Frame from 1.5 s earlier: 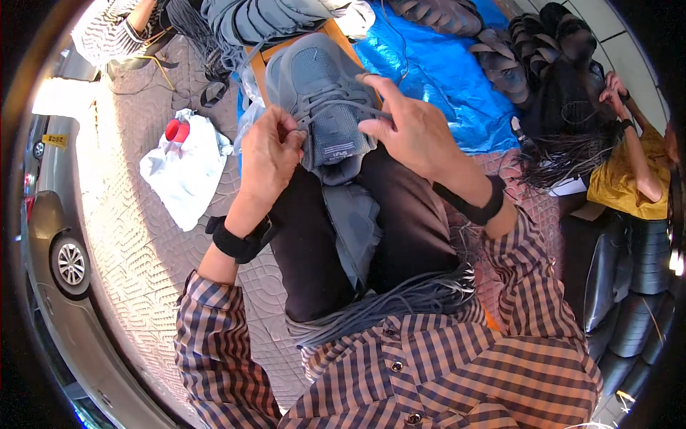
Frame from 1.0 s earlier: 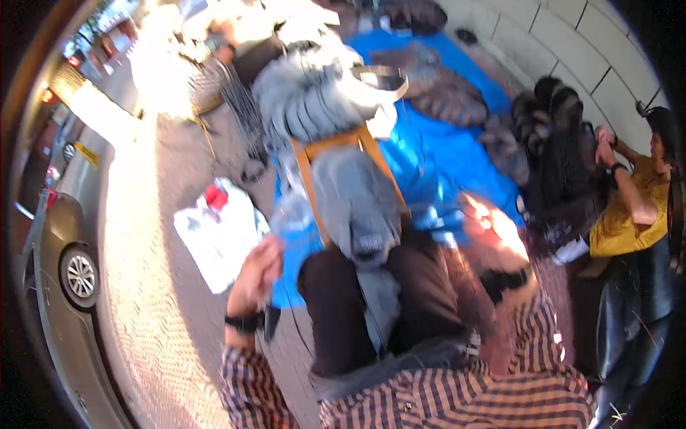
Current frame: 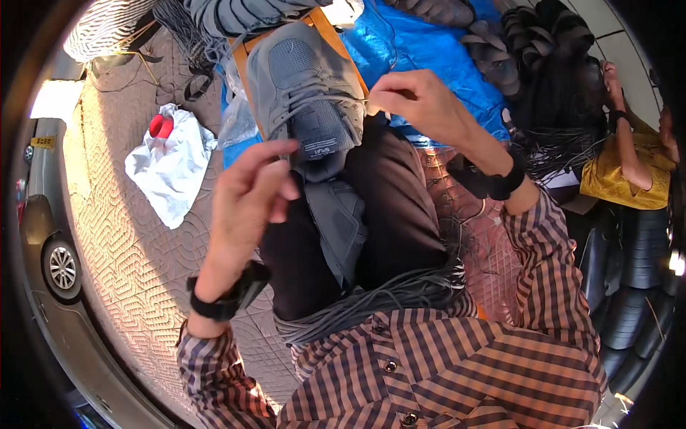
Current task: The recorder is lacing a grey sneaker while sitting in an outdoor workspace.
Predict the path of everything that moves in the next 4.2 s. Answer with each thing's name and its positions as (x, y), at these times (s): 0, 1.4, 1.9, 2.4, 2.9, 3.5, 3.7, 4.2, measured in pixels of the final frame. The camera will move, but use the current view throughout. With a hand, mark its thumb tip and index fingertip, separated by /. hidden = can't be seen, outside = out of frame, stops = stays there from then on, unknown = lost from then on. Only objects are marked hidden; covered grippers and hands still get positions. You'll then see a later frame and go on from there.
grey sneaker upper: (308, 97) (303, 97) (296, 107) (295, 110) (305, 117) stops
grey shoelace: (313, 97) (306, 99) (288, 103) (297, 98) (315, 105) (298, 108) (314, 106) (331, 127)
left hand: (274, 164)/(285, 147) (332, 166)/(321, 131) (262, 127)/(260, 123) (282, 121)/(278, 111) (287, 142)/(289, 128) (322, 211)/(327, 205) (328, 263)/(328, 260) (311, 159)/(319, 146)
right hand: (378, 93)/(375, 101) (344, 99)/(357, 91) (310, 92)/(293, 72) (314, 96)/(307, 70) (359, 118)/(358, 101) (349, 120)/(348, 111) (377, 220)/(381, 214) (336, 185)/(327, 197)

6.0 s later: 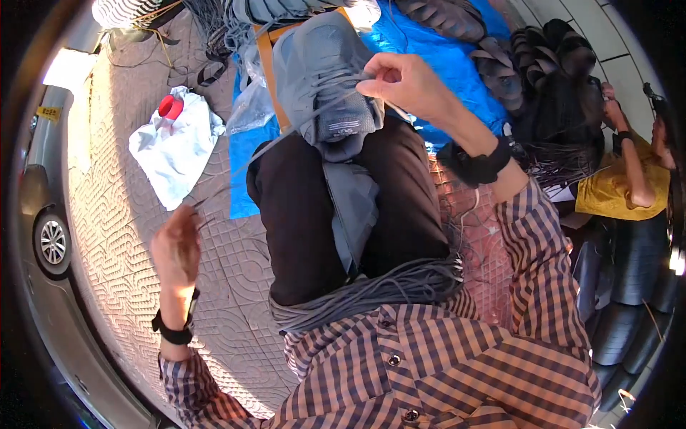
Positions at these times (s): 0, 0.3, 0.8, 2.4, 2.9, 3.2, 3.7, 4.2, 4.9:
grey sneaker upper: (331, 84) (319, 85) (329, 85) (333, 81) (333, 81) (333, 81) (333, 76) stops
grey shoelace: (334, 94) (324, 93) (329, 95) (345, 85) (334, 88) (337, 86) (337, 85) (347, 79) (340, 81)
left hand: (189, 222)/(196, 221) (185, 211)/(187, 208) (296, 123)/(300, 95) (179, 150)/(187, 139) (101, 179)/(106, 166) (134, 117)/(149, 111) (363, 120)/(373, 114) (360, 119)/(376, 120) (321, 127)/(329, 124)
right hand: (369, 89)/(376, 76) (363, 116)/(368, 91) (370, 123)/(356, 111) (519, 98)/(511, 83) (533, 84)/(528, 77) (403, 98)/(394, 95) (377, 90)/(375, 79) (381, 80)/(374, 59) (369, 110)/(386, 78)

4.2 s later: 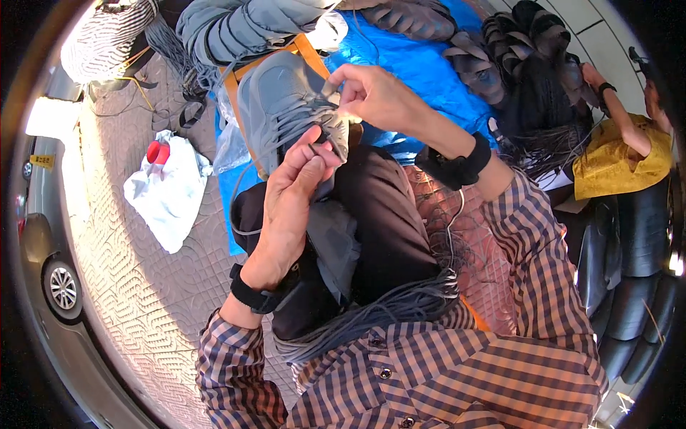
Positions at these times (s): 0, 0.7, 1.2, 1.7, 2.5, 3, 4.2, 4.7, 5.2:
grey sneaker upper: (297, 113) (289, 122) (290, 127) (292, 125) (289, 122) (287, 118) (281, 121) (274, 124) (272, 125)
grey shoelace: (304, 118) (296, 123) (295, 129) (297, 128) (296, 125) (293, 127) (280, 138) (272, 136) (272, 139)
left hand: (320, 158)/(336, 157) (286, 172)/(294, 167) (256, 158)/(256, 153) (265, 152)/(262, 150) (278, 173)/(283, 156) (307, 211)/(307, 201) (298, 169)/(301, 168) (280, 163)/(283, 164) (293, 168)/(293, 170)
right hand: (341, 110)/(331, 89) (330, 146)/(342, 110) (338, 140)/(342, 121) (339, 138)/(341, 120) (346, 154)/(333, 143) (343, 194)/(343, 188) (313, 134)/(311, 129) (302, 137)/(304, 129) (305, 144)/(291, 129)

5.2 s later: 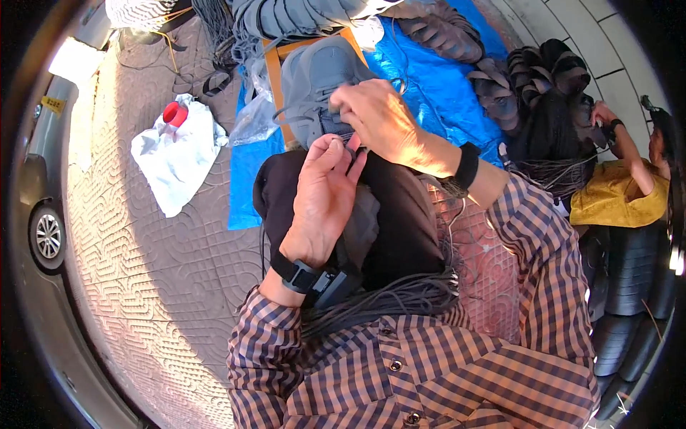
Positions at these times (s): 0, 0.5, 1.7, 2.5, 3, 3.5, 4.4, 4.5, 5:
grey sneaker upper: (324, 97) (340, 92) (348, 96) (348, 93) (347, 96) (349, 98) (343, 101) (349, 97) (334, 100)
grey shoelace: (320, 109) (329, 105) (347, 115) (350, 114) (348, 105) (369, 121) (362, 124) (366, 120) (338, 111)
left hand: (337, 140)/(336, 143) (326, 164)/(328, 163) (329, 113)/(331, 100) (345, 116)/(337, 104) (325, 105)/(327, 96) (328, 110)/(332, 102) (327, 142)/(315, 123) (334, 146)/(323, 127) (314, 139)/(313, 132)
right hand: (348, 123)/(339, 106) (341, 155)/(339, 148) (371, 127)/(369, 124) (362, 120)/(366, 114) (388, 78)/(378, 80) (478, 130)/(468, 122) (552, 160)/(546, 147) (509, 166)/(507, 156) (365, 104)/(367, 97)

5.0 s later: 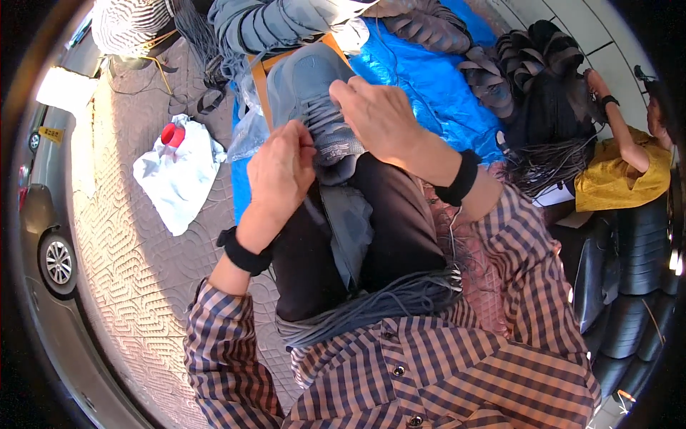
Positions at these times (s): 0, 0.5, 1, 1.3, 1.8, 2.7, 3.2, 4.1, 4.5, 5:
grey shoelace: (324, 118) (321, 119) (338, 117) (330, 115) (333, 116) (325, 118) (331, 122) (326, 113) (331, 113) (331, 122)
left hand: (303, 148)/(302, 141) (206, 222)/(207, 218) (321, 148)/(319, 131) (305, 127)/(309, 122) (304, 150)/(308, 138) (309, 153)/(318, 143) (294, 168)/(315, 139) (313, 174)/(318, 145) (313, 170)/(314, 143) (288, 164)/(293, 146)
right hand: (350, 108)/(351, 101) (351, 129)/(360, 111) (370, 138)/(378, 131) (365, 131)/(370, 135) (375, 124)/(376, 110) (361, 138)/(350, 133) (379, 159)/(383, 138) (382, 105)/(380, 96) (399, 96)/(391, 90) (408, 133)/(408, 127)

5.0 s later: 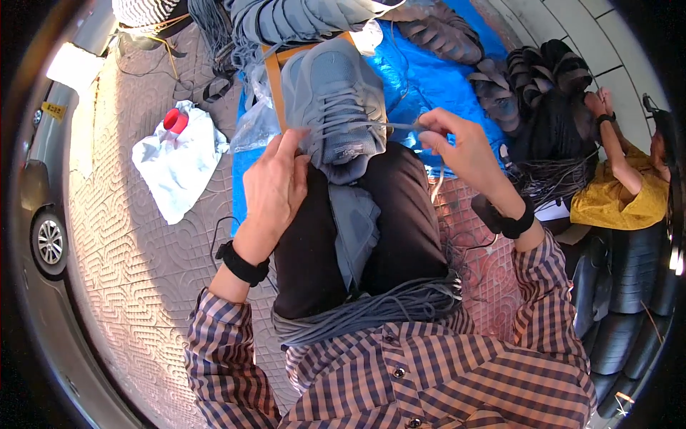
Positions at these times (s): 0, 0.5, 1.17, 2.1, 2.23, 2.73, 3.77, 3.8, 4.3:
left hand: (298, 160)/(306, 142) (225, 182)/(228, 178) (248, 230)/(254, 232) (299, 141)/(291, 149) (300, 142)/(289, 145) (309, 142)/(296, 145) (326, 179)/(329, 172) (333, 203)/(335, 197) (323, 137)/(324, 126)
right hand: (422, 140)/(422, 133) (479, 159)/(476, 155) (408, 128)/(406, 123) (390, 124)/(388, 114) (392, 126)/(390, 116) (371, 126)/(377, 111) (376, 165)/(373, 157) (382, 192)/(379, 183) (338, 174)/(337, 172)

